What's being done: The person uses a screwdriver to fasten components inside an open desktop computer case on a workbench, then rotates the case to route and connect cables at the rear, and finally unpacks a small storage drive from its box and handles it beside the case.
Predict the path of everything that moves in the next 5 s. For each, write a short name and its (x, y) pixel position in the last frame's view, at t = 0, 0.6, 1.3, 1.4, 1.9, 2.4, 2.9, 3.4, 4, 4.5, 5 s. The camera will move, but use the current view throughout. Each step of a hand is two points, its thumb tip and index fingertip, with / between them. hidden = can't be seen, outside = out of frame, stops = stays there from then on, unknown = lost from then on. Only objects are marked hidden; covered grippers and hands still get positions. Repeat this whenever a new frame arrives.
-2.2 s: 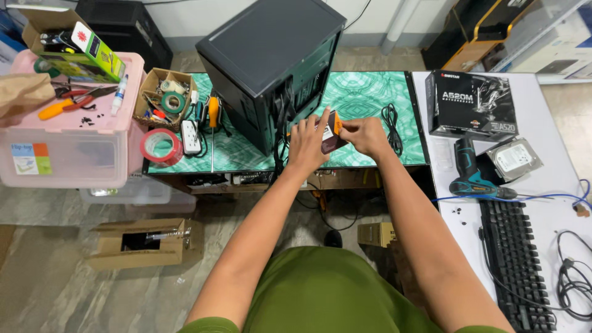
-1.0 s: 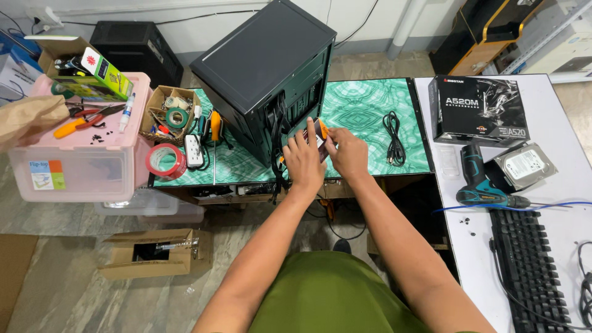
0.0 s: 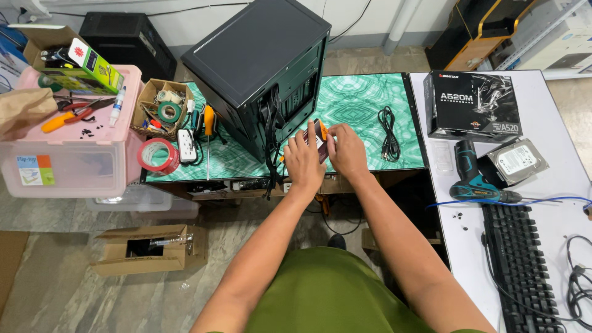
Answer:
small maroon and orange SSD box: (313, 143) (314, 145) (315, 145) (316, 146) (317, 148) (317, 147) (317, 151) (317, 153) (318, 153) (321, 155) (326, 158)
left hand: (319, 164)/(309, 121) (323, 166)/(309, 122) (322, 165)/(311, 123) (322, 166)/(312, 123) (323, 166)/(311, 126) (323, 166)/(314, 125) (325, 169)/(321, 129) (324, 172)/(325, 132) (323, 172)/(326, 131) (329, 175)/(329, 135) (332, 180)/(335, 138)
right hand: (329, 137)/(331, 134) (329, 137)/(331, 134) (331, 141)/(335, 135) (334, 140)/(337, 136) (337, 140)/(337, 138) (333, 144)/(338, 142) (337, 153)/(341, 152) (337, 156)/(341, 154) (340, 153)/(337, 143) (336, 150)/(340, 150) (345, 154)/(345, 155)

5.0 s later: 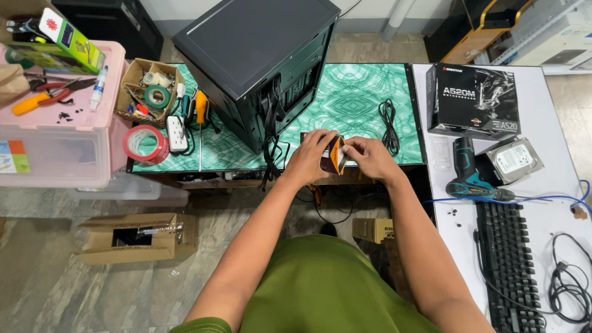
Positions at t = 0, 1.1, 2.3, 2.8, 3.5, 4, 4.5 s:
small maroon and orange SSD box: (325, 152) (325, 143) (323, 143) (332, 130) (315, 137) (311, 144) (305, 143)
black SSD with white label: hidden hidden hidden hidden (341, 133) (347, 139) (352, 126)
left hand: (330, 175)/(336, 131) (323, 161)/(339, 127) (324, 165)/(332, 122) (336, 150)/(335, 114) (323, 156)/(319, 118) (319, 165)/(317, 123) (339, 124)/(322, 111)
right hand: (345, 148)/(344, 149) (338, 156)/(346, 141) (344, 153)/(342, 149) (347, 135)/(349, 129) (354, 124)/(354, 125) (363, 131)/(359, 132) (373, 116)/(368, 117)

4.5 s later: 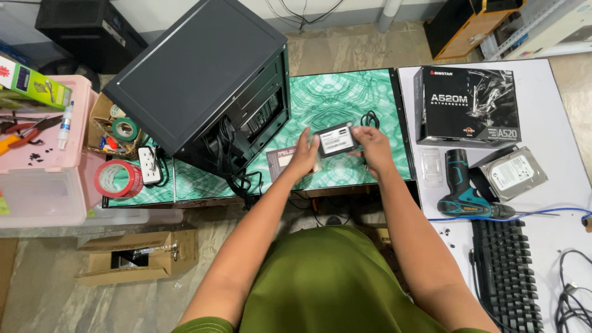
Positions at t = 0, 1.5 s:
black SSD with white label: (336, 140) (329, 151)
left hand: (321, 138)/(305, 124) (332, 150)/(329, 138)
right hand: (356, 129)/(353, 129) (330, 126)/(336, 136)

